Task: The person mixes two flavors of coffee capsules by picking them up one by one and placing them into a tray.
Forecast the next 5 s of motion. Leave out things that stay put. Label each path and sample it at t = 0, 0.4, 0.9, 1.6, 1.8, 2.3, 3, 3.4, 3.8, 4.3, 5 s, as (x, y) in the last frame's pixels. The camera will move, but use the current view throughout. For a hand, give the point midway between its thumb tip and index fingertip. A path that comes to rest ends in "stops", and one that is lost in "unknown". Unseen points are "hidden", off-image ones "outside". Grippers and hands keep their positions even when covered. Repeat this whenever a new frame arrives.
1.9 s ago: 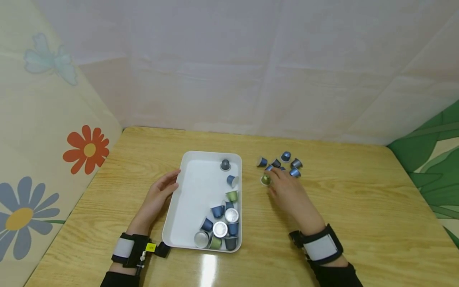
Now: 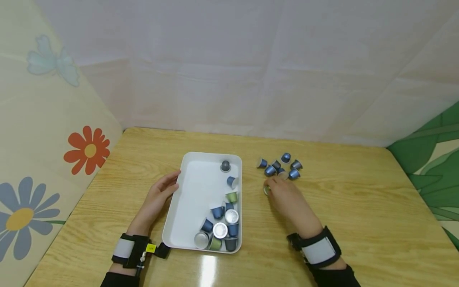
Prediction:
green coffee capsule: (266, 190) (263, 191) (257, 192) (239, 205) (235, 210) (224, 222) (223, 227) (222, 229) (225, 224) stops
right hand: (278, 189) (273, 189) (267, 191) (247, 205) (243, 210) (232, 222) (229, 226) (228, 226) (230, 219) (260, 184) (294, 171)

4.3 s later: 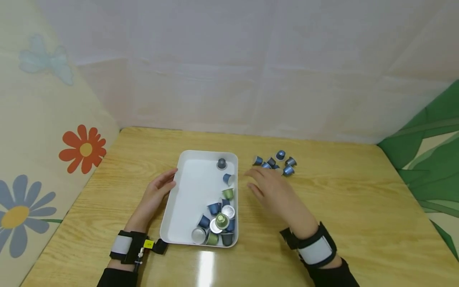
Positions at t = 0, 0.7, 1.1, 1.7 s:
right hand: (255, 180) (288, 167) (297, 170) (294, 169)

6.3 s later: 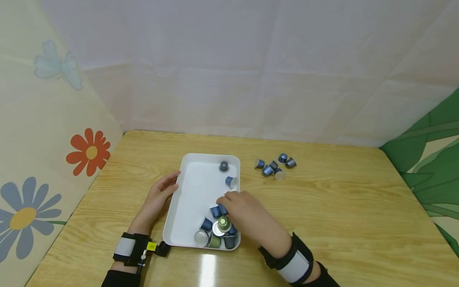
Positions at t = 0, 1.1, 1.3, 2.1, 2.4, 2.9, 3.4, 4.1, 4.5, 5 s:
right hand: (232, 210) (231, 211) (231, 210) (241, 194) (250, 187) (258, 181) (271, 175) (286, 170) (286, 172) (284, 175)

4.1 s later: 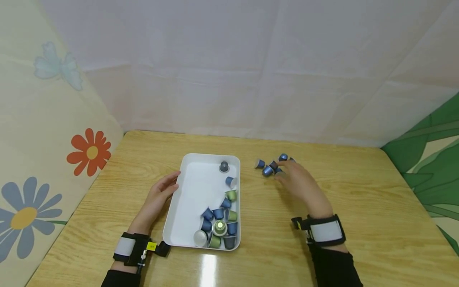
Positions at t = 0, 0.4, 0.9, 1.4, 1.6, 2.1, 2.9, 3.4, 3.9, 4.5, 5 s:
dark blue-grey coffee capsule: (278, 171) (278, 172) (279, 176) (279, 177) (279, 178) (279, 179) (276, 179) (268, 179) (259, 179) (251, 183) (240, 192)
right hand: (286, 170) (286, 172) (284, 175) (285, 176) (285, 176) (285, 177) (282, 177) (273, 178) (265, 177) (257, 182) (247, 192)

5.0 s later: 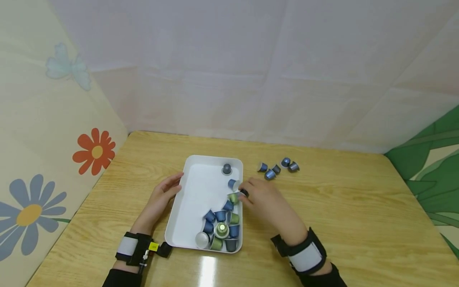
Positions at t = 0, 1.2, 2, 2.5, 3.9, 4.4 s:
dark blue-grey coffee capsule: (242, 194) (225, 213) stops
right hand: (249, 195) (231, 213) (229, 215) (228, 212) (254, 165) (258, 157)

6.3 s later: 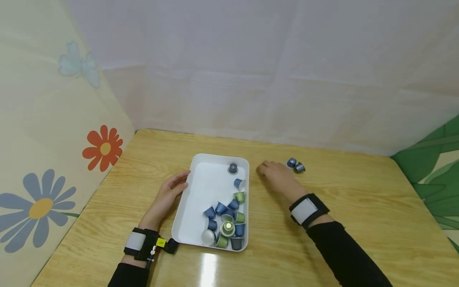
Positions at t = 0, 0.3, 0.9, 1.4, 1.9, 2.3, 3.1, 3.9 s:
right hand: (272, 173) (270, 176) (270, 185) (267, 194) (252, 201) (239, 207) (228, 213) (225, 214)

